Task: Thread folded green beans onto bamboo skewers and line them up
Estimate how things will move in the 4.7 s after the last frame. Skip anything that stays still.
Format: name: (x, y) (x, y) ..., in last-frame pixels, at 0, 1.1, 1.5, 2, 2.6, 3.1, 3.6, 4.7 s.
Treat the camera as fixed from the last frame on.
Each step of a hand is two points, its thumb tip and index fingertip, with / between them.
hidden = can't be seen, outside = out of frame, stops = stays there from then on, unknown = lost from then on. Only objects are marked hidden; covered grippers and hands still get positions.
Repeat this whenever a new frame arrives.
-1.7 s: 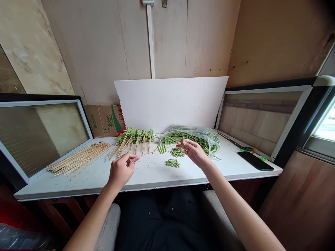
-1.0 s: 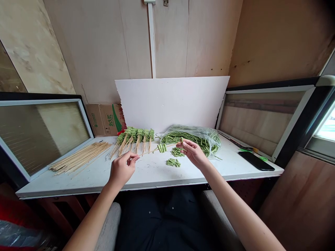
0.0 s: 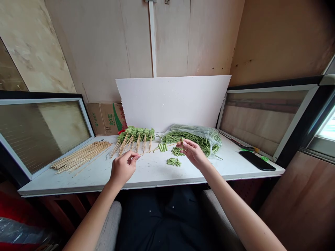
short green bean piece: (182, 140) (182, 141) (182, 141) (181, 141) (179, 142) (173, 147) (177, 143) (182, 140)
left hand: (137, 155)/(137, 157) (140, 156)/(139, 159) (140, 157)/(140, 159) (141, 157)/(141, 160) (142, 158)/(141, 161) (144, 159)/(144, 163) (141, 158)/(141, 161) (136, 156)/(138, 159)
right hand: (184, 143)/(181, 140) (183, 143)/(181, 140) (183, 143)/(181, 141) (182, 143)/(180, 141) (181, 145)/(179, 143) (176, 149)/(174, 148) (179, 146)/(176, 144) (182, 143)/(180, 140)

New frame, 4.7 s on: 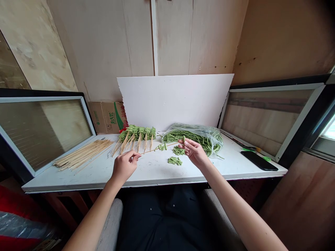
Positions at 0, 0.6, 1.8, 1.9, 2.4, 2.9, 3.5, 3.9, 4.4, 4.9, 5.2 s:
short green bean piece: (184, 139) (183, 141) (181, 143) (181, 143) (182, 142) (172, 149) (162, 141) (163, 142) (167, 146) stops
short green bean piece: hidden hidden hidden hidden hidden hidden hidden (178, 161) (182, 142) stops
left hand: (138, 155)/(139, 158) (135, 156)/(138, 159) (131, 157)/(138, 158) (130, 157)/(138, 158) (131, 156)/(138, 157) (137, 157)/(144, 159) (134, 153)/(136, 155) (134, 154)/(136, 155) (136, 154)/(138, 156) (136, 154)/(139, 157) (133, 155)/(138, 158)
right hand: (184, 142)/(182, 139) (183, 144)/(180, 143) (182, 143)/(181, 145) (181, 143)/(181, 145) (180, 143)/(180, 144) (172, 149)/(171, 151) (179, 158)/(181, 160) (177, 159)/(180, 159) (184, 142)/(180, 142) stops

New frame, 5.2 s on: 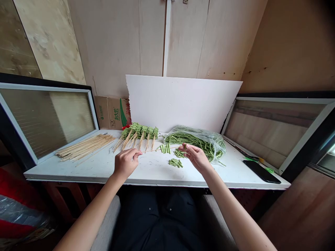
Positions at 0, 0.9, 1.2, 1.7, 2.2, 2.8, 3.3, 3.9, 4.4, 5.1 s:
bamboo skewer with green bean pieces: (161, 149) (161, 149) (161, 150) (165, 153) (159, 148) (160, 150) (160, 149) (158, 148) (157, 148) (153, 144)
short green bean piece: (184, 146) (184, 145) (183, 147) (175, 152) (168, 147) (169, 148) (168, 148) (166, 147) (165, 146) (161, 141)
short green bean piece: hidden hidden hidden hidden hidden (180, 165) (178, 158) (163, 203) (163, 203) (172, 174)
left hand: (136, 152)/(140, 156) (135, 152)/(140, 155) (134, 153)/(140, 156) (140, 155)/(145, 158) (134, 153)/(139, 155) (137, 152)/(140, 156) (137, 152)/(139, 156) (135, 152)/(138, 155) (135, 151)/(137, 154) (131, 150)/(133, 152)
right hand: (187, 145)/(182, 145) (185, 146)/(184, 146) (184, 147)/(183, 149) (175, 151)/(175, 153) (177, 157)/(176, 158) (178, 166)/(182, 168) (178, 160)/(178, 158) (172, 161)/(172, 161) (168, 166)/(168, 169) (162, 205)/(157, 200)

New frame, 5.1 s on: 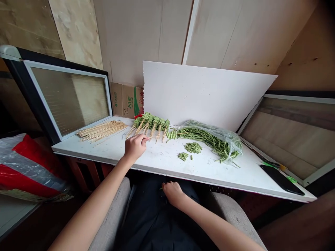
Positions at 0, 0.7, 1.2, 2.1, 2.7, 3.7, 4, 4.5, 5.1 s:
bamboo skewer with green bean pieces: (167, 135) (166, 136) (170, 138) (175, 142) (175, 143) (175, 144) (175, 142) stops
short green bean piece: (175, 134) (175, 135) (179, 137) (184, 142) (185, 143) (185, 145) (185, 142) (184, 144) hidden
short green bean piece: (189, 168) (194, 151) (206, 141) (218, 144) (215, 144) (212, 144) (212, 142) (210, 144) (196, 141)
left hand: (145, 138)/(147, 141) (145, 138)/(146, 141) (149, 139)/(149, 142) (152, 142)/(153, 144) (153, 142)/(153, 145) (148, 142)/(154, 145) stops
right hand: (170, 194)/(164, 189) (192, 150)/(194, 155) (202, 143)/(198, 145) (204, 142)/(200, 144) (202, 142)/(199, 144) (200, 143)/(196, 147) (202, 141)/(196, 143) (198, 144)/(195, 147) (193, 148)/(191, 145)

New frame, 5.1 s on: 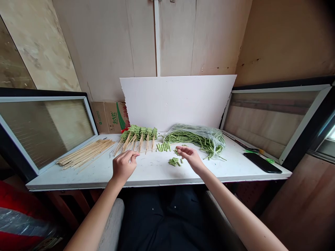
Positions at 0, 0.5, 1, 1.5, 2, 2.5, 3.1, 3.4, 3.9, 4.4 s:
short green bean piece: (181, 161) (181, 161) (180, 148) (181, 146) (182, 145) (182, 145) (182, 144) (181, 145) stops
right hand: (178, 152)/(176, 149) (181, 162)/(182, 163) (182, 147)/(180, 147) (182, 144)/(179, 146) (183, 144)/(180, 145) (183, 144)/(181, 145) (183, 144)/(181, 145) (183, 145)/(181, 145) (183, 145)/(183, 146) (181, 147)/(180, 149)

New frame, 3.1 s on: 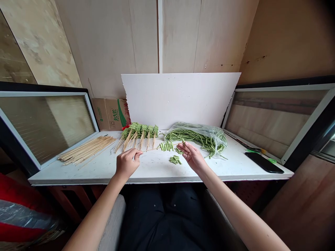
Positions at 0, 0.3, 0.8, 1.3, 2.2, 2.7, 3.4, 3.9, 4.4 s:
bamboo skewer with green bean pieces: (161, 148) (161, 148) (162, 148) (162, 150) (158, 151) (159, 154) stops
short green bean piece: (184, 142) (183, 143) (185, 143) (183, 145) (169, 148) (169, 151) stops
short green bean piece: hidden hidden hidden hidden (179, 161) (183, 151) (179, 152) stops
left hand: (139, 152)/(140, 155) (138, 152)/(140, 155) (139, 153)/(141, 157) (138, 154)/(142, 157) (140, 158)/(140, 160) (142, 160)/(143, 163) stops
right hand: (185, 142)/(183, 143) (184, 143)/(182, 143) (185, 143)/(184, 144) (183, 145)/(182, 147) (178, 163)/(182, 163) (182, 151)/(182, 148) (180, 153)/(178, 152) stops

